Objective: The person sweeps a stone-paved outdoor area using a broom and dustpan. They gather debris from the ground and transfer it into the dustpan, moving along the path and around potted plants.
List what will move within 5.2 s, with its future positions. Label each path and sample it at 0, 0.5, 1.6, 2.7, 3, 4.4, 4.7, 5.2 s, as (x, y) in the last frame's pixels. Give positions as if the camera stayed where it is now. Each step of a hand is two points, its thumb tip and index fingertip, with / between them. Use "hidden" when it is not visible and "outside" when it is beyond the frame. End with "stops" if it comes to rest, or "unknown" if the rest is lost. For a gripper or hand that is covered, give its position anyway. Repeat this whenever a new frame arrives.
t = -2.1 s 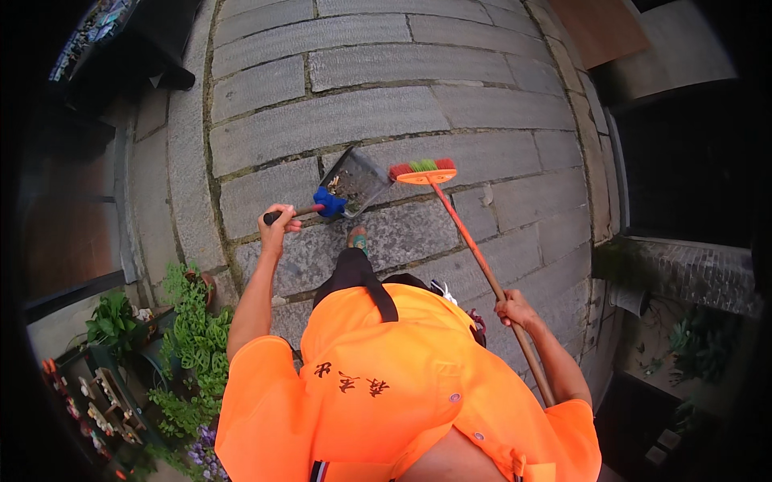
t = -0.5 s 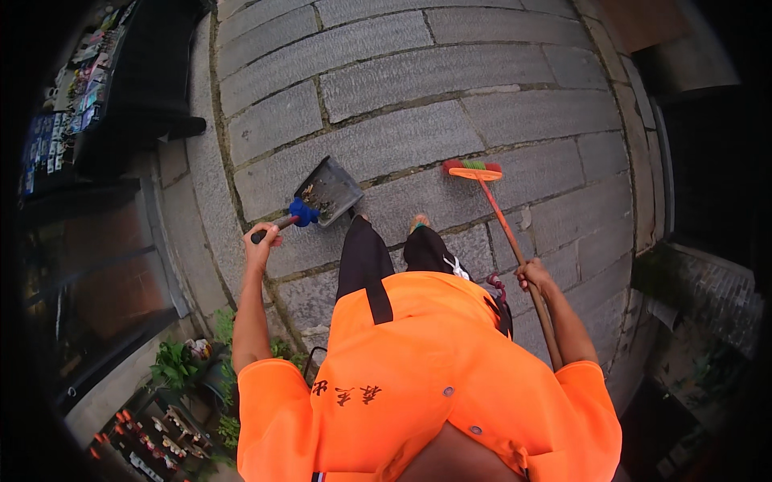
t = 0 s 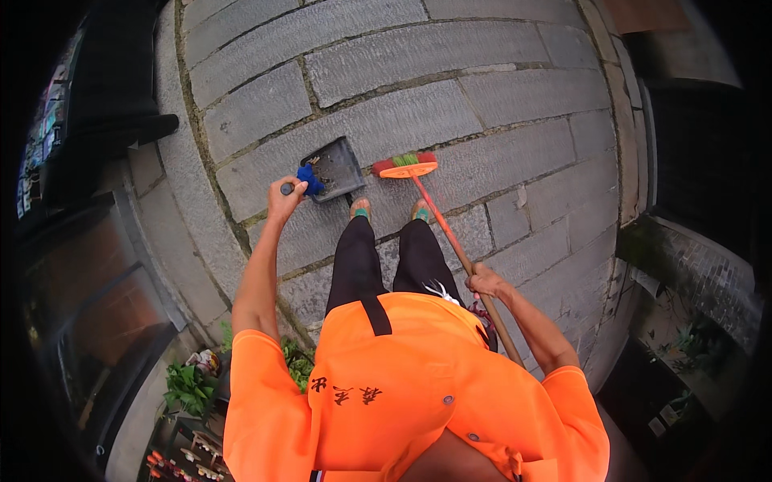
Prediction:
orange broom with red and green bristles: (445, 227) (482, 197) (415, 73) outside outside outside outside outside
black long-handled dustpan: (327, 174) (313, 172) (249, 152) outside outside outside outside outside
left hand: (304, 184)/(301, 190) (277, 198)/(275, 203) (186, 173)/(194, 180) outside outside outside outside unknown
right hand: (471, 282)/(472, 284) (501, 271)/(505, 267) (437, 123)/(447, 123) (368, 10)/(368, 20) outside outside outside outside

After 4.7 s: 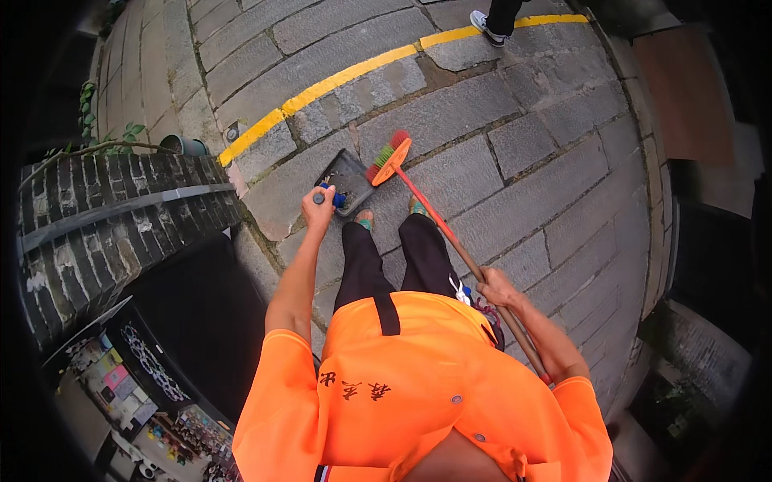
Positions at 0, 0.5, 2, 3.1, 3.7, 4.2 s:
orange broom with red and green bristles: (439, 221) (510, 202) (541, 204) (472, 232) (521, 228) (463, 250)
black long-handled dustpan: (345, 187) (369, 164) (450, 157) (395, 178) (378, 187) (362, 196)
left hand: (332, 187)/(329, 198) (350, 163)/(344, 174) (430, 157)/(422, 165) (374, 165)/(367, 171) (339, 180)/(336, 188) (328, 185)/(324, 193)
right hand: (483, 288)/(485, 277) (516, 270)/(517, 259) (559, 287)/(557, 264) (488, 297)/(490, 272) (517, 285)/(523, 262) (490, 327)/(489, 301)

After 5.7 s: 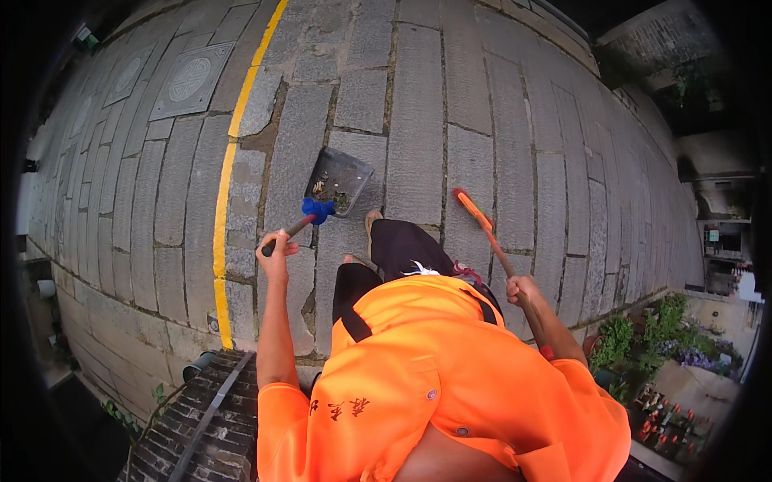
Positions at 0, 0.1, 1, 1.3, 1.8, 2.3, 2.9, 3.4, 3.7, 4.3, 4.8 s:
orange broom with red and green bristles: (497, 249) (500, 252) (530, 155) (531, 205) (526, 212) (537, 210) (504, 183) (456, 62) (355, 35) (231, 41) (186, 58)
black long-handled dustpan: (333, 188) (339, 188) (457, 187) (454, 186) (453, 184) (442, 180) (344, 181) (286, 178) (274, 177) (221, 179) (174, 183)
left hand: (283, 232)/(287, 238) (288, 228)/(291, 235) (445, 196)/(441, 202) (458, 188)/(453, 193) (459, 185)/(453, 190) (420, 176)/(418, 187) (323, 187)/(329, 198) (258, 210)/(271, 213) (251, 215)/(263, 214) (207, 210)/(216, 205) (153, 211)/(159, 208)
right hand: (510, 281)/(513, 283) (512, 283)/(513, 285) (551, 199)/(547, 182) (569, 251)/(561, 232) (549, 263)/(546, 245) (558, 261)/(554, 255) (510, 182)/(517, 184) (446, 70)/(450, 68) (352, 24)/(355, 23) (247, 25)/(245, 29) (182, 46)/(182, 40)

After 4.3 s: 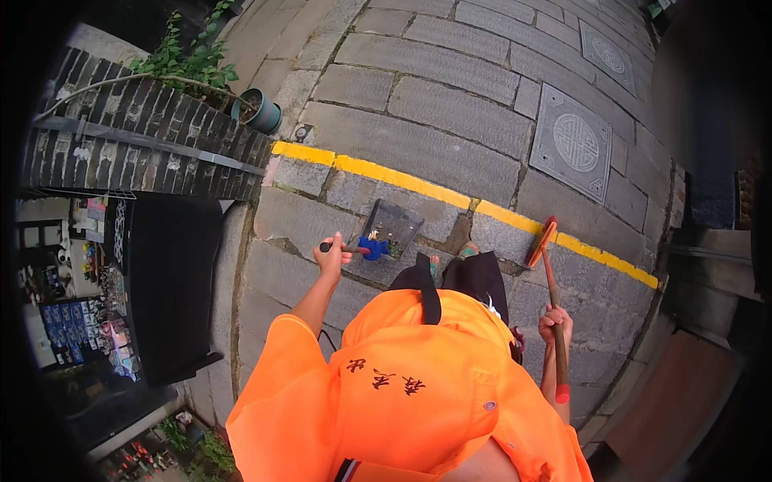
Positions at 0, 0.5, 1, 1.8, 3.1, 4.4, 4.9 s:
orange broom with red and green bristles: (550, 280) (563, 202) (546, 94) (487, 2) outside outside outside
black long-handled dustpan: (386, 234) (398, 171) (409, 93) (383, 29) (347, 37) (359, 64) (359, 64)
left hand: (337, 234)/(342, 243) (350, 160)/(352, 169) (365, 81)/(369, 88) (355, 17)/(361, 21) (343, 17)/(343, 23) (350, 41)/(347, 45) (349, 46)/(349, 46)
right hand: (559, 305)/(553, 304) (587, 194)/(594, 198) (569, 94)/(575, 96) outside outside outside outside

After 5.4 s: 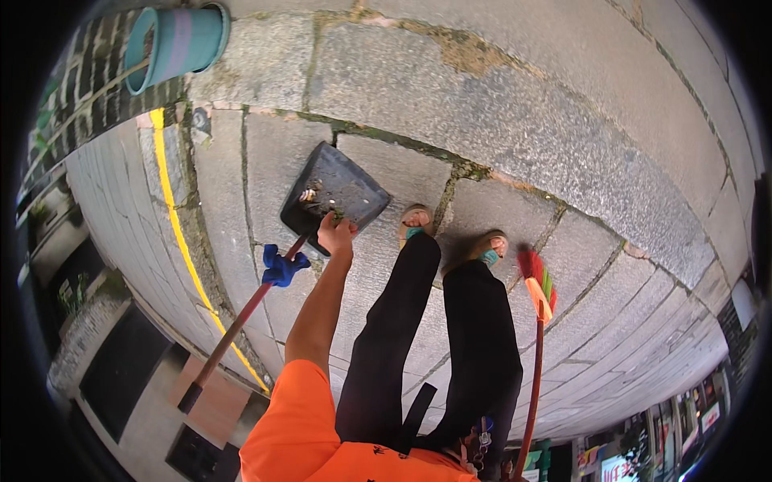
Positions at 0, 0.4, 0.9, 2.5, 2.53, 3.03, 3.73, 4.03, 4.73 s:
orange broom with red and green bristles: (538, 349) (542, 373) (531, 442) hidden hidden hidden hidden hidden hidden
black long-handled dustpan: (326, 206) (326, 206) (305, 228) outside outside outside hidden hidden hidden
left hand: (347, 218)/(343, 216) (323, 294)/(327, 290) (221, 347)/(214, 331) unknown
right hand: (498, 463)/(499, 461) (525, 473)/(523, 472) outside unknown

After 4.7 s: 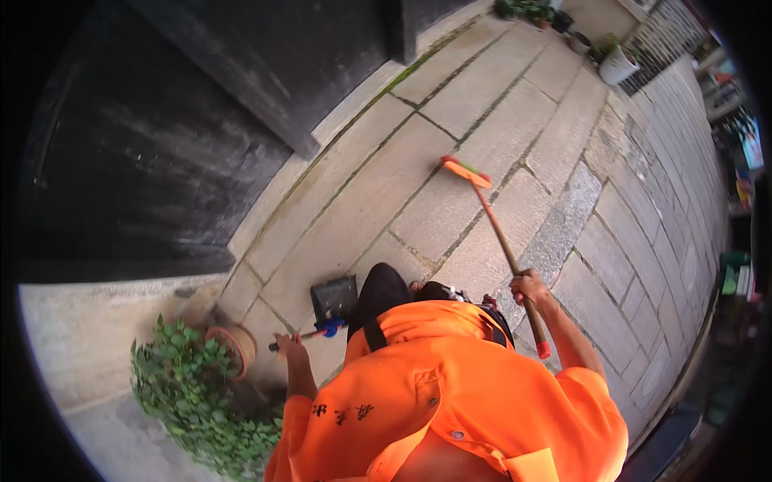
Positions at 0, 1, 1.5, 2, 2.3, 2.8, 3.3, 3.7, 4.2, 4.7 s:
orange broom with red and green bristles: (496, 228) (405, 102) (252, 221) (236, 223) (303, 143) (261, 186) (222, 238) (185, 268) (200, 297) (203, 296)
black long-handled dustpan: (333, 304) (318, 246) (317, 301) (290, 302) (273, 283) (273, 262) (287, 283) (284, 299) (270, 292) (274, 294)
left hand: (275, 333)/(285, 334) (290, 321)/(302, 316) (309, 367)/(318, 361) (291, 371)/(298, 366) (267, 342)/(275, 339) (262, 333)/(271, 328) (289, 353)/(296, 347) (296, 356)/(302, 351) (294, 351)/(300, 343) (305, 344)/(310, 338)
right hand: (513, 282)/(517, 286) (460, 121)/(465, 120) (299, 198)/(303, 196) (271, 205)/(274, 205) (360, 132)/(359, 132) (329, 149)/(329, 154) (258, 208)/(260, 211) (214, 232)/(218, 238) (225, 253)/(229, 249) (224, 259)/(228, 254)

